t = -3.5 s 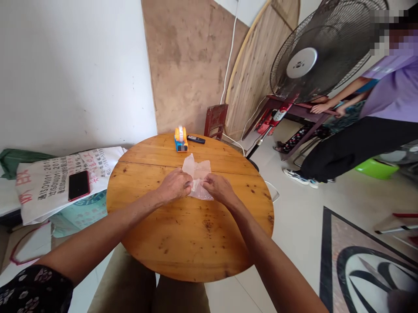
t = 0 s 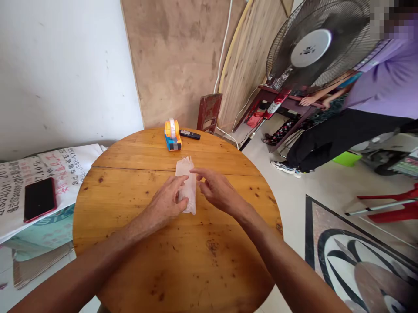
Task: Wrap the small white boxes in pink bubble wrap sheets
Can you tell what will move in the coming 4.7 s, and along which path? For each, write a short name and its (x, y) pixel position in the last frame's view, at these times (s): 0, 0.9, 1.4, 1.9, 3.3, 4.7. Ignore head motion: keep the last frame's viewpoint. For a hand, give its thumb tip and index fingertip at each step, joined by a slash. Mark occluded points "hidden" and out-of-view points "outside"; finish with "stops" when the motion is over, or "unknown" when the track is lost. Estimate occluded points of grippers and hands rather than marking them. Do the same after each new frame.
left hand: (185, 198)/(188, 178) (185, 197)/(183, 170) (184, 198)/(192, 191) stops
right hand: (199, 184)/(188, 174) (189, 179)/(180, 175) (187, 176)/(185, 175) (193, 169)/(188, 166) unknown

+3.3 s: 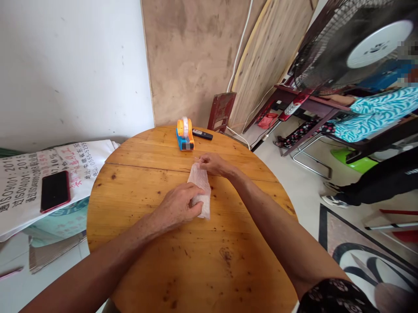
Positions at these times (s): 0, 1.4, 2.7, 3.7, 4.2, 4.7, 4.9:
pink bubble wrap sheet: (200, 188) (200, 187) (200, 185) (196, 204) (196, 205) (197, 193) (198, 195)
left hand: (197, 203)/(205, 195) (197, 203)/(205, 196) (195, 201)/(200, 193) (190, 212)/(199, 195) (197, 209)/(202, 202) (199, 192)/(199, 193) (201, 191)/(200, 193)

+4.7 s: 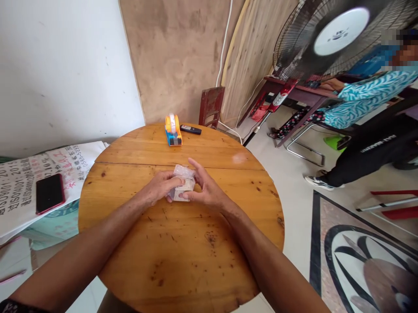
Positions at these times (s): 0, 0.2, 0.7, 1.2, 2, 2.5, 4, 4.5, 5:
pink bubble wrap sheet: (183, 183) (184, 185) (183, 188) (185, 188) (185, 192) (187, 196) (179, 195) stops
small white box with red logo: (184, 190) (184, 192) (184, 194) (186, 194) (184, 197) (187, 201) (181, 193) stops
left hand: (185, 182)/(186, 184) (185, 181)/(187, 183) (183, 177)/(182, 181) (188, 192)/(188, 176) (185, 196)/(185, 171) (189, 201)/(194, 186) (182, 187)/(185, 185) stops
right hand: (182, 197)/(187, 159) (183, 194)/(189, 157) (182, 191)/(190, 163) (186, 186)/(194, 167) (200, 183)/(195, 170) (194, 179)/(190, 180) (188, 193)/(182, 194) (186, 195)/(182, 197) (185, 197)/(181, 199)

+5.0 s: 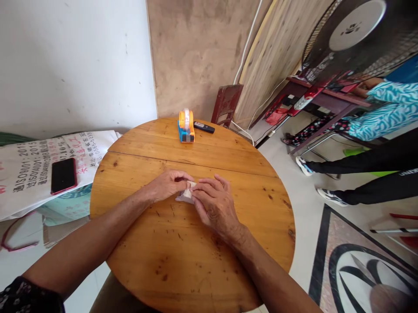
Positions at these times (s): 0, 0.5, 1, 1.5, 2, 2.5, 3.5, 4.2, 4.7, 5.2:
pink bubble wrap sheet: (186, 193) (191, 190) (192, 192) (189, 192) (193, 193) (192, 194) (193, 193) (202, 189) (202, 181) (204, 179)
small white box with red logo: (188, 191) (193, 189) (195, 192) (191, 191) (194, 191) (193, 192) (195, 193) (199, 195) (200, 193) (202, 196)
left hand: (193, 184)/(195, 184) (194, 184)/(196, 184) (190, 178)/(191, 175) (193, 186)/(197, 182) (192, 187)/(195, 182) (193, 188)/(197, 184) (197, 179)/(196, 183) (201, 201)/(197, 165) (200, 205)/(200, 165) (195, 178)/(197, 175)
right hand: (195, 196)/(191, 197) (198, 199)/(200, 172) (197, 203)/(195, 185) (197, 193)/(194, 194) (204, 190)/(200, 191) (200, 194)/(197, 194) (199, 182)/(201, 179) (212, 163)/(213, 168) (209, 145)/(212, 152) (209, 133)/(212, 139)

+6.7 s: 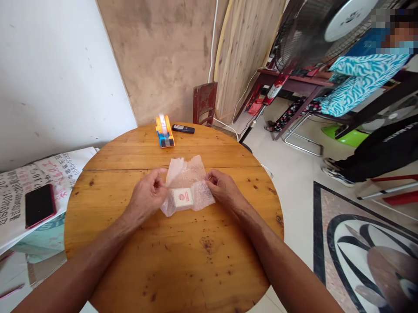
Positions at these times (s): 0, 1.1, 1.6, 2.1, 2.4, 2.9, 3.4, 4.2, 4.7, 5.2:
pink bubble wrap sheet: (187, 184) (182, 205) (181, 203) (180, 202) (181, 204) (179, 205) (180, 202) stops
small white box with red logo: (183, 198) (183, 198) (202, 191) (235, 189) stops
left hand: (165, 188)/(168, 173) (165, 223)/(170, 203) (177, 221)/(176, 181) (178, 224)/(179, 185) (176, 226)/(180, 187) (173, 206)/(174, 184) (172, 208)/(173, 183) (172, 207)/(167, 182) (174, 208)/(169, 182) (182, 234)/(185, 199)
right hand: (207, 182)/(206, 182) (204, 227)/(204, 230) (205, 198)/(201, 181) (203, 197)/(199, 181) (188, 188)/(187, 179) (192, 183)/(188, 177) (194, 181)/(195, 173) stops

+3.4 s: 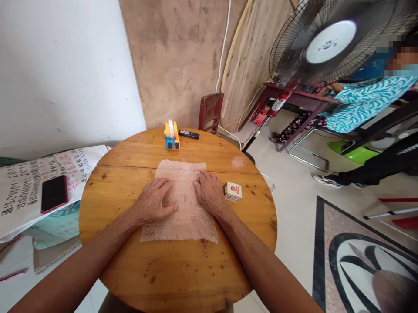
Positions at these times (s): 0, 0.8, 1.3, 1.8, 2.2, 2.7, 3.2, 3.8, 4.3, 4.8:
small white box with red logo: (233, 191) (233, 191) (233, 191) (233, 191) (233, 191) (215, 227) (184, 196) (180, 196) stops
left hand: (174, 205)/(176, 183) (174, 204)/(171, 182) (175, 205)/(172, 182) (181, 229)/(186, 198) (180, 227)/(186, 198) (181, 226)/(181, 203) (176, 216)/(183, 179) (165, 197)/(173, 173) (164, 198)/(173, 176) (169, 201)/(179, 185)
right hand: (196, 182)/(197, 176) (194, 182)/(197, 172) (194, 181)/(197, 173) (195, 182)/(197, 173) (222, 192)/(220, 176) (218, 235)/(211, 217) (185, 203)/(185, 192) (183, 204)/(179, 189) (183, 206)/(179, 190) (188, 221)/(186, 214)

